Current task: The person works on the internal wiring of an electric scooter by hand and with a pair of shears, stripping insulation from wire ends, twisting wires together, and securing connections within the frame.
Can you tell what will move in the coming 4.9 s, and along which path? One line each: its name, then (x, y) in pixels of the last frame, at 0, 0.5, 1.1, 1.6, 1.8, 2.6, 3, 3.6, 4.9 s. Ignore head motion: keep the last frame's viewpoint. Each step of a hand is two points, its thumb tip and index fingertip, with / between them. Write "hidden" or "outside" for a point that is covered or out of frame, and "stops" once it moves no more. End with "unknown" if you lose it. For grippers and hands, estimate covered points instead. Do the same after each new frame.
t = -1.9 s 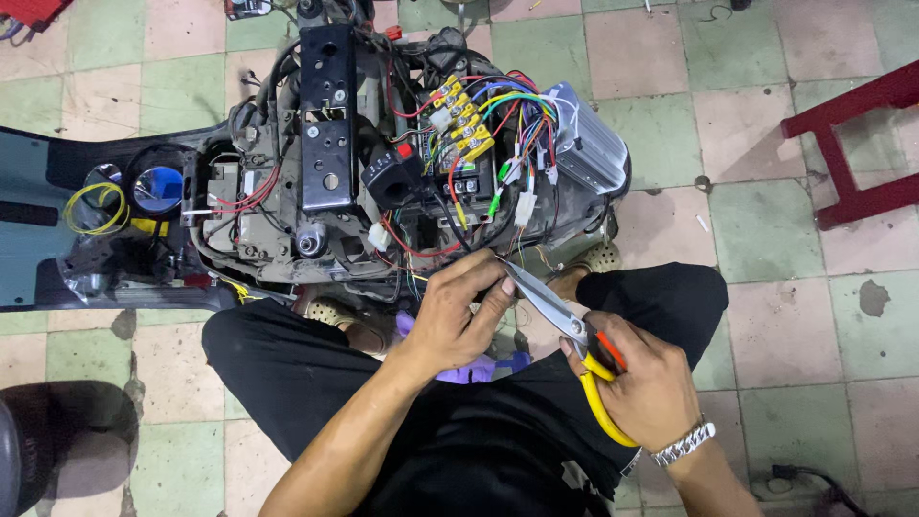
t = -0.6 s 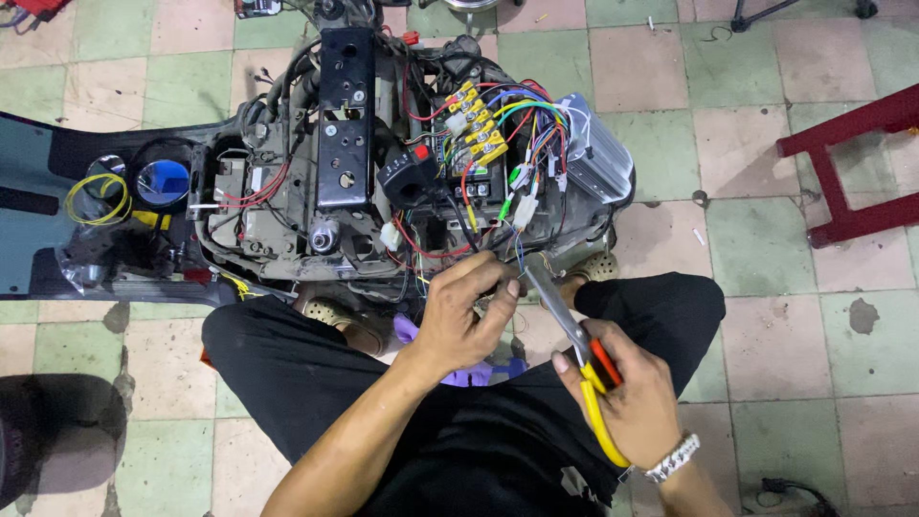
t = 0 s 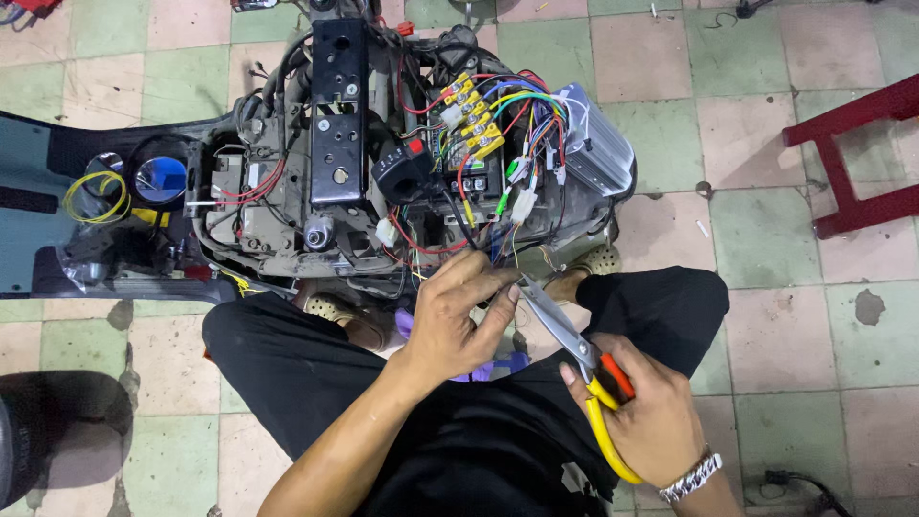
shears with yellow and orange handles: (584, 353) (586, 349) (589, 341) (595, 346) (585, 351) (572, 362) (528, 338) (527, 330) (477, 213)
thin yellow and green wire bundle: (414, 260) (414, 260) (414, 260) (414, 260) (414, 260) (425, 275) (413, 270) (417, 272) (418, 237)
left hand: (514, 294)/(516, 273) (513, 296)/(515, 276) (540, 306)/(496, 305) (532, 338)/(516, 318) (510, 393)/(496, 372) (434, 290)/(438, 289) (415, 289)/(420, 287) (434, 286)/(434, 283) (408, 273)/(404, 255)
right hand: (563, 371)/(590, 350) (569, 368)/(598, 348) (569, 354)/(594, 343) (564, 351)/(570, 341) (554, 354)/(562, 343) (545, 365)/(547, 354) (500, 352)/(508, 343) (500, 342)/(508, 326) (459, 242)/(481, 203)

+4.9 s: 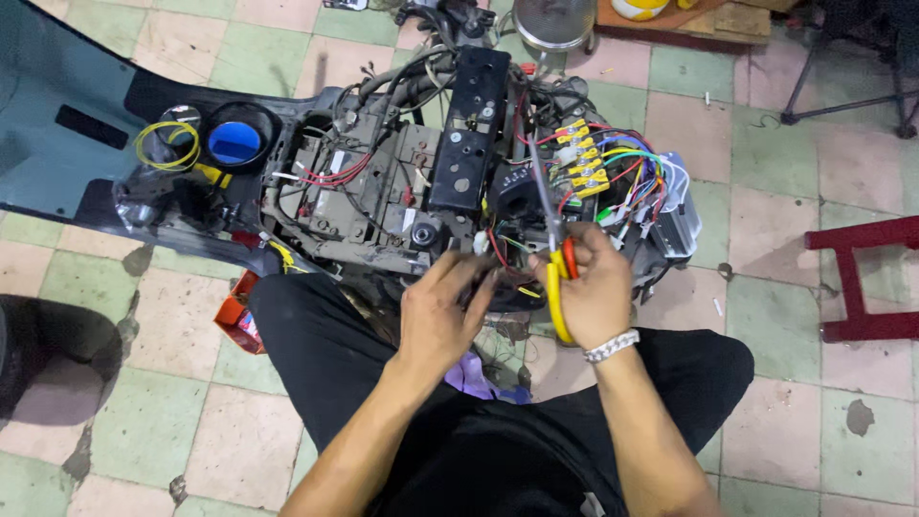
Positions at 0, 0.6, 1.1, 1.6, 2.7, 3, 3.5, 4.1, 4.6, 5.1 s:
shears with yellow and orange handles: (554, 237) (584, 241) (589, 283) (559, 307) (559, 304) (556, 307) (556, 289) (575, 272) (549, 320) (546, 310)
thin yellow and green wire bundle: (511, 247) (537, 249) (530, 251) (523, 247) (526, 244) (524, 249) (515, 269) (521, 276) (527, 254) (526, 252)
left hand: (492, 278)/(491, 261) (523, 254)/(529, 238) (526, 245)/(522, 236) (524, 252)/(519, 243) (541, 274)/(521, 262) (545, 279)/(515, 266) (514, 257)/(506, 255) (519, 284)/(519, 269) (520, 257)/(516, 251) (520, 256)/(519, 249)
right hand: (531, 260)/(559, 228) (555, 262)/(581, 234) (560, 294)/(591, 277) (536, 316)/(569, 306) (540, 309)/(568, 312) (534, 314)/(562, 323) (522, 304)/(545, 289) (538, 282)/(558, 266) (525, 329)/(553, 317) (525, 317)/(554, 306)

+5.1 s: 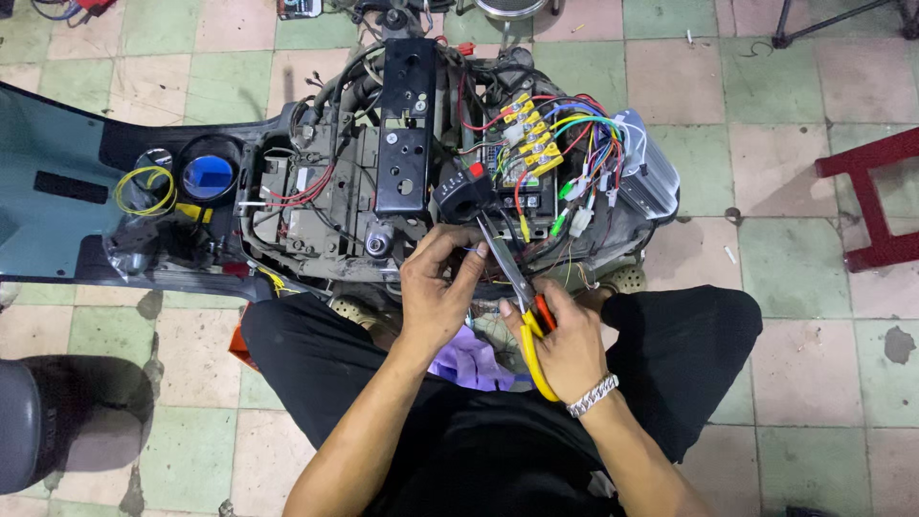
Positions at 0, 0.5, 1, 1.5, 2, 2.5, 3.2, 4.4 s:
shears with yellow and orange handles: (524, 296) (528, 295) (529, 297) (536, 287) (519, 280) (550, 288) (529, 298) (530, 299)
thin yellow and green wire bundle: (481, 244) (483, 244) (483, 245) (480, 245) (479, 256) (488, 251) (492, 246) (492, 263)
left hand: (484, 247)/(482, 239) (491, 251)/(486, 246) (509, 268)/(491, 248) (507, 273)/(461, 273) (479, 263)/(485, 249) (490, 254)/(488, 248) (493, 249)/(494, 246) (516, 268)/(459, 275)
right hand: (502, 307)/(533, 290) (507, 301)/(531, 292) (508, 306)/(535, 308) (511, 303)/(530, 296) (487, 300)/(507, 272) (527, 299)/(546, 297) (507, 308)/(535, 294) (507, 310)/(529, 304)

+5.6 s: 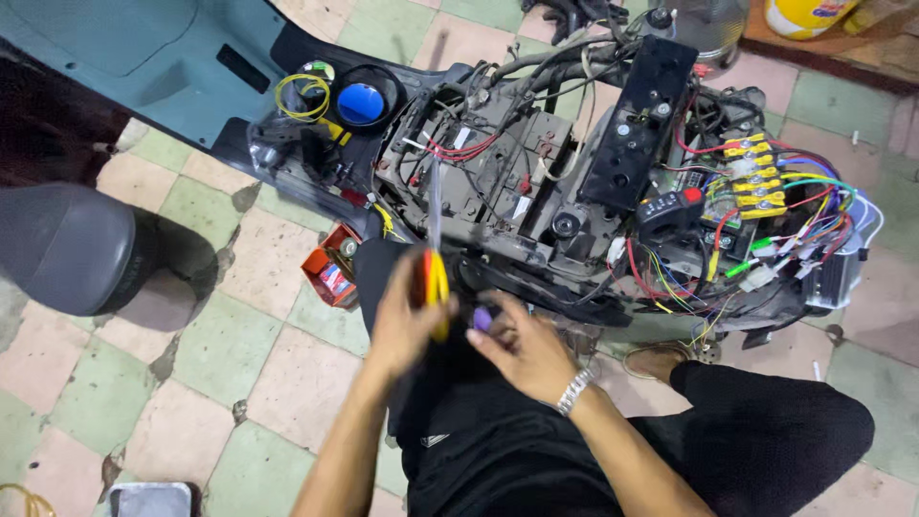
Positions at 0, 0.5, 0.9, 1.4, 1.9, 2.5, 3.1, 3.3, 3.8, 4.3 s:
shears with yellow and orange handles: (435, 258) (477, 165) stops
left hand: (456, 304)/(426, 250) (468, 204)/(459, 165) (547, 300)/(546, 295) (469, 284)/(470, 280) (399, 236)/(398, 234) (399, 228)/(398, 223) (399, 237)/(410, 228) (392, 224)/(398, 213) (397, 232)/(399, 222) (409, 237)/(399, 227)
right hand: (474, 341)/(482, 299) (618, 402)/(620, 390) (684, 351)/(702, 337) (657, 334)/(662, 322) (671, 331)/(677, 318) (675, 334)/(681, 325) stops

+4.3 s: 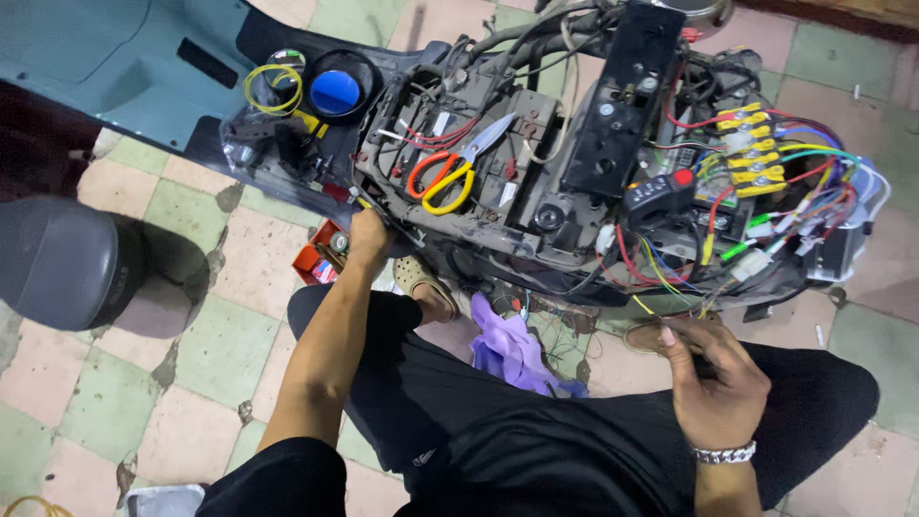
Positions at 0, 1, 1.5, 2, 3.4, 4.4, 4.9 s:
black switch cable with thin wire ends: (688, 287) (688, 287) (685, 313) (705, 320) (694, 320) (675, 292) (672, 284)
thin yellow and green wire bundle: (653, 264) (653, 264) (653, 264) (653, 264) (653, 264) (655, 290) (651, 287)
left hand: (396, 233)/(384, 223) outside/(633, 511) (676, 316)/(675, 288) (684, 304)/(676, 291) (692, 352)/(686, 335) (661, 296)/(673, 277) (654, 291)/(656, 272)
right hand: (668, 330)/(681, 320) (686, 348)/(697, 338) (697, 355)/(709, 342) (715, 356)/(725, 343) (694, 358)/(723, 327) (674, 306)/(672, 279) (663, 293)/(660, 283)

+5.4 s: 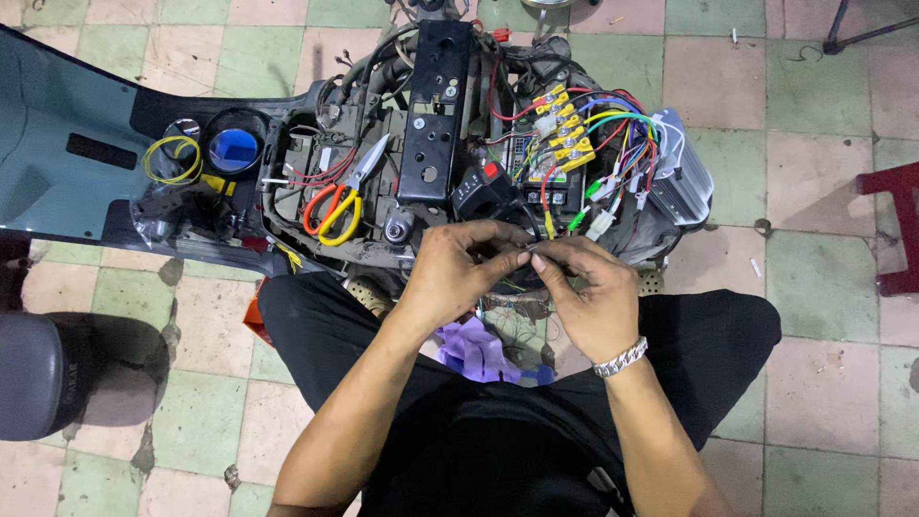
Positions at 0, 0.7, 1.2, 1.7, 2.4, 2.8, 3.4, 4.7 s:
black switch cable with thin wire ends: (543, 248) (545, 248) (540, 254) (538, 256) (541, 255) (542, 259) (536, 252) (523, 241)
left hand: (524, 258)/(523, 238) (526, 263)/(522, 248) (514, 268)/(520, 235) (529, 278)/(518, 253) (527, 269)/(514, 244) (530, 274)/(518, 250) (512, 272)/(515, 252) (483, 254)/(492, 232)
right hand: (536, 261)/(539, 245) (544, 258)/(540, 253) (541, 261)/(542, 252) (540, 265)/(540, 254) (548, 271)/(548, 254) (543, 275)/(543, 259) (542, 279)/(540, 253) (513, 265)/(516, 256)

